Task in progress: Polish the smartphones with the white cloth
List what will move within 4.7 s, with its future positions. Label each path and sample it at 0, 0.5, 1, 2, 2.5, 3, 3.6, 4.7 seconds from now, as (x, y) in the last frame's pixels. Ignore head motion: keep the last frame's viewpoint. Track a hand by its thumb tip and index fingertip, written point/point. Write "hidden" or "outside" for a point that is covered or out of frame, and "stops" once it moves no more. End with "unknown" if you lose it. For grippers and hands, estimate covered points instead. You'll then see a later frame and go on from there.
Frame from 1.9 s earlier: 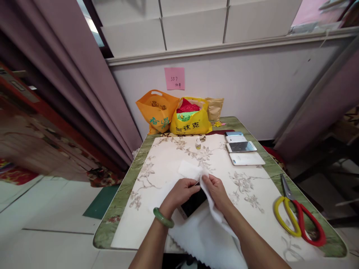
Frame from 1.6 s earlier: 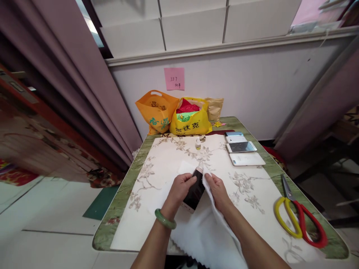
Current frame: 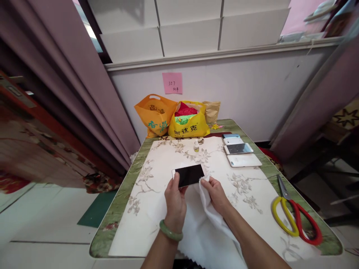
rose-gold smartphone with white front: (190, 176) (190, 176) (198, 191) (183, 190) (167, 193) (187, 190) (182, 181) (182, 191)
white polishing cloth: (206, 228) (207, 229) (206, 231) (207, 222) (211, 218) (203, 225) (190, 235) (194, 226)
left hand: (180, 176)/(181, 175) (187, 180)/(185, 176) (195, 183)/(197, 181) (179, 181)/(179, 180) (163, 181)/(162, 179) (184, 179)/(186, 180) (181, 184)/(184, 180) (181, 182)/(185, 179)
right hand: (203, 180)/(201, 182) (208, 176)/(204, 178) (216, 172)/(205, 174) (222, 174)/(215, 172) (243, 176)/(234, 173) unknown

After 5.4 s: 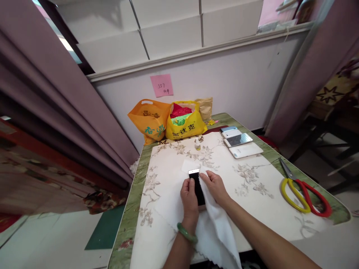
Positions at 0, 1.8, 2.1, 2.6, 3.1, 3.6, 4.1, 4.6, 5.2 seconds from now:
rose-gold smartphone with white front: (197, 189) (200, 182) (198, 178) (198, 170) (210, 184) (196, 166) (197, 170) (191, 197) (198, 184)
white polishing cloth: (213, 226) (217, 220) (216, 219) (215, 216) (216, 223) (213, 221) (214, 221) (212, 222) (210, 214)
left hand: (192, 179)/(195, 184) (187, 176)/(189, 185) (185, 174)/(187, 181) (185, 172)/(189, 178) (209, 179)/(204, 192) (190, 163)/(193, 176) (193, 173)/(196, 181) (192, 196)/(188, 192) (199, 178)/(197, 185)
right hand: (202, 174)/(207, 182) (211, 168)/(207, 168) (211, 168)/(206, 168) (212, 168)/(206, 168) (213, 167)/(207, 170) (205, 174)/(201, 172) (209, 171)/(205, 169) (202, 188)/(202, 187) (207, 171)/(202, 172)

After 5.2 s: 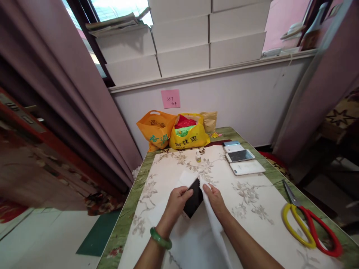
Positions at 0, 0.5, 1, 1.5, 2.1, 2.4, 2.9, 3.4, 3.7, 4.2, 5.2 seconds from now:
rose-gold smartphone with white front: (194, 198) (203, 187) (196, 180) (195, 198) (193, 185) (190, 191) (185, 196) (189, 200) (185, 195) (187, 207) (178, 200)
white polishing cloth: (203, 232) (208, 234) (207, 236) (204, 241) (206, 239) (204, 243) (204, 230) (200, 238) (196, 238) (199, 240) (204, 232)
left hand: (195, 191)/(192, 199) (202, 187)/(201, 197) (193, 180)/(193, 190) (194, 189)/(190, 200) (197, 190)/(197, 190) (191, 193)/(190, 195) (176, 191)/(180, 187) (183, 195)/(187, 190) (173, 191)/(187, 190) (172, 193)/(187, 189) (179, 196)/(186, 197)
right hand: (204, 185)/(200, 185) (211, 181)/(207, 186) (202, 189)/(199, 188) (206, 186)/(203, 185) (208, 185)/(205, 185) (207, 185)/(205, 188) (220, 181)/(207, 183) (204, 193)/(200, 180) (191, 221)/(185, 201) (187, 210)/(185, 188) (216, 186)/(216, 178)

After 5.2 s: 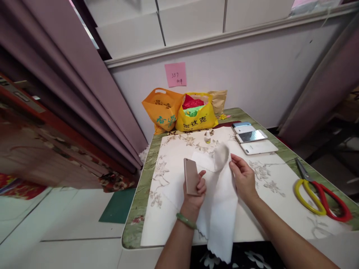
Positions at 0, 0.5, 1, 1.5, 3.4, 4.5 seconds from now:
rose-gold smartphone with white front: (192, 177) (193, 184) (193, 184) (198, 181) hidden (212, 172)
white polishing cloth: (220, 203) (215, 209) (215, 207) (226, 197) (216, 208) (222, 199)
right hand: (231, 163)/(230, 156) (195, 191)/(192, 172) (196, 192)/(193, 172) (254, 167)/(254, 167) (209, 164)/(207, 168) (219, 156)/(217, 164)

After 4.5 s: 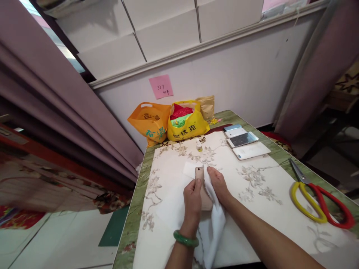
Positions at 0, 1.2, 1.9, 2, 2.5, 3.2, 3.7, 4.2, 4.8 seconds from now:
rose-gold smartphone with white front: (203, 188) (206, 178) (179, 178) (182, 179) (203, 194) (188, 175) (188, 172) (198, 175) (179, 176)
left hand: (201, 180)/(202, 189) (204, 178)/(206, 187) (170, 177)/(176, 171) (176, 176)/(181, 172) (202, 181)/(202, 186) (179, 168)/(181, 168) (178, 168)/(180, 167) (194, 176)/(193, 169) (171, 176)/(175, 172)
right hand: (209, 168)/(208, 176) (213, 168)/(211, 175) (211, 173)/(207, 177) (212, 172)/(207, 174) (211, 171)/(209, 176) (204, 178)/(210, 186) (206, 175)/(209, 183) (215, 167)/(212, 175) (211, 172)/(210, 179)

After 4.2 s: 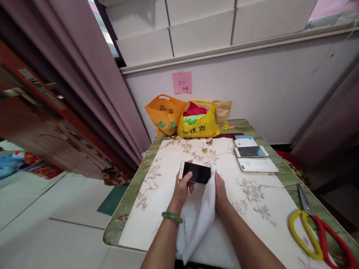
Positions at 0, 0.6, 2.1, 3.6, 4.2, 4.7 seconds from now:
rose-gold smartphone with white front: (196, 173) (178, 169) (188, 185) stops
white polishing cloth: (200, 215) (197, 213) (199, 213) (190, 228) (191, 226) (192, 226)
left hand: (192, 173)/(193, 166) (171, 167)/(176, 164) (183, 175)/(191, 172) (191, 184)/(190, 176) (178, 173)/(191, 175) (178, 172)/(193, 174)
right hand: (214, 170)/(209, 177) (210, 174)/(206, 180) (212, 175)/(206, 172) (196, 196)/(194, 196) (187, 200)/(180, 187) (191, 211)/(184, 195)

